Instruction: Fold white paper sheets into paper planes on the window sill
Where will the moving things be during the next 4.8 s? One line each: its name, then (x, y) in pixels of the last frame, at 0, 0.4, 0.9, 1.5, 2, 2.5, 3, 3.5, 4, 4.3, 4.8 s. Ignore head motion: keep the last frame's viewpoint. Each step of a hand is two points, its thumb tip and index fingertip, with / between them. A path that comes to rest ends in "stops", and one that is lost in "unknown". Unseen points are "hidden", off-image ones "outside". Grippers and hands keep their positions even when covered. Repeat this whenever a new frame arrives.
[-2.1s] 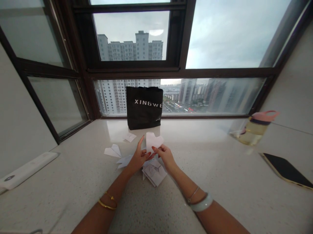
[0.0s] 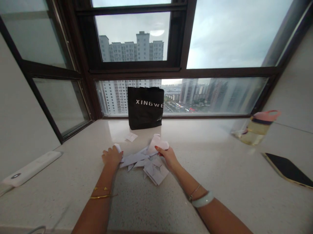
white folded paper hearts: (157, 144) (157, 144) (157, 144) (156, 144) (153, 146) (152, 146) (151, 145) (151, 147) (150, 148) (150, 148) (151, 150)
white folded paper heart: (116, 148) (112, 151) (123, 140) (144, 148) (143, 147) (143, 146) hidden hidden hidden hidden hidden
left hand: (121, 152)/(116, 150) (120, 153)/(122, 146) (120, 146)/(125, 139) (144, 147)/(151, 143) (143, 143)/(151, 146) (142, 142)/(155, 147) (146, 145)/(153, 149) (141, 142)/(156, 151) (139, 142)/(150, 161) (142, 144)/(150, 166) (155, 156)/(156, 167)
right hand: (156, 147)/(158, 149) (155, 147)/(157, 150) (156, 147)/(158, 149) (154, 148)/(153, 145) (151, 151)/(150, 149) (151, 151)/(151, 148) (151, 150)/(154, 142) (152, 150)/(154, 148) (150, 152)/(152, 150) (151, 150)/(153, 151) (154, 151)/(152, 147)

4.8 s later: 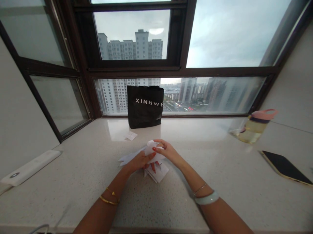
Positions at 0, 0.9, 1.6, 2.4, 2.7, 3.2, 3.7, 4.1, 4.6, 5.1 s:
white folded paper hearts: (152, 149) (179, 137) (182, 138) stops
long white folded paper plane: hidden (149, 148) (148, 147) (159, 142) (158, 135) (154, 143) (159, 134) (155, 134) (148, 142) (146, 143)
long white folded paper plane: (129, 157) (129, 157) (138, 155) (135, 153) (136, 152) (138, 155) (137, 145) (139, 141) (141, 142) (138, 142)
left hand: (156, 154)/(157, 165) (132, 137)/(136, 136) (142, 153)/(136, 154) (135, 146)/(137, 143) (134, 145)/(137, 141) (142, 146)/(143, 141) (136, 142)/(133, 135) (139, 143)/(137, 137) (148, 148)/(146, 136) (141, 140)/(144, 136)
right hand: (154, 149)/(153, 146) (182, 135)/(184, 140) (160, 146)/(159, 139) (161, 141)/(158, 143) (164, 143)/(160, 139) (159, 140)/(158, 144) (164, 138)/(163, 141) (157, 142)/(157, 147) (150, 146)/(149, 154) (156, 141)/(156, 141)

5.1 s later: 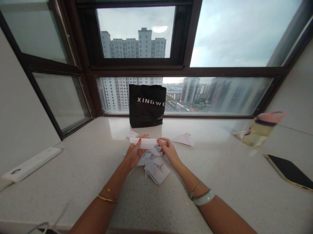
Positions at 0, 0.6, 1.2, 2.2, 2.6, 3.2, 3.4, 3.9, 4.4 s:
long white folded paper plane: (147, 143) (151, 143) (186, 152) (183, 149) (186, 150) stops
left hand: (142, 140)/(145, 136) (141, 141)/(143, 137) (137, 141)/(137, 137) (134, 140)/(134, 136) (131, 139)/(132, 135) (128, 140)/(128, 135) stops
right hand: (158, 141)/(158, 142) (159, 144)/(160, 145) (193, 149)/(197, 151) (191, 150)/(194, 147) (187, 141)/(191, 139) (161, 152)/(159, 147) (159, 153)/(156, 148) (165, 149)/(160, 144) (163, 153)/(162, 144)

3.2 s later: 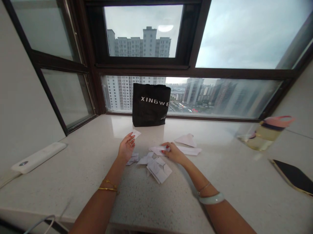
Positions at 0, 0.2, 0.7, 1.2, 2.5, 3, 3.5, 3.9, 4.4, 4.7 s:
long white folded paper plane: (158, 150) (157, 150) (160, 151) (158, 151) (151, 145) (154, 146) (153, 148) (153, 153) (186, 145) (187, 151)
left hand: (131, 138)/(131, 134) (129, 137)/(129, 133) (128, 137)/(128, 132) (130, 137)/(130, 132) (147, 142)/(141, 133) (147, 141)/(144, 144) (147, 141)/(143, 143) (152, 148)/(152, 143) (145, 140)/(146, 138) (142, 140)/(143, 137)
right hand: (163, 152)/(162, 147) (162, 153)/(158, 147) (168, 149)/(163, 144) (165, 153)/(165, 144) (158, 145)/(156, 143) (159, 146)/(159, 148) (160, 146)/(159, 146) (158, 149)/(158, 150) (193, 142)/(194, 144) (193, 147)/(195, 150)

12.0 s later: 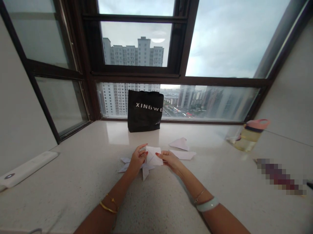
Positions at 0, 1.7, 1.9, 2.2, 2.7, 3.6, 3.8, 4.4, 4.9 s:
square folded white papers: (154, 156) (189, 164) stops
white winged origami piece: (146, 168) (149, 160) (150, 158) (151, 157) (152, 154) (152, 158) (152, 158) (153, 154) (155, 154)
left hand: (150, 152)/(147, 145) (141, 153)/(142, 153) unknown
right hand: (157, 154)/(158, 158) (150, 162)/(152, 160) (151, 158)/(152, 158) (153, 156)/(154, 157) (160, 149)/(158, 149) (153, 156)/(152, 149) (152, 156)/(152, 151) (153, 155)/(154, 151) (157, 152)/(158, 154)

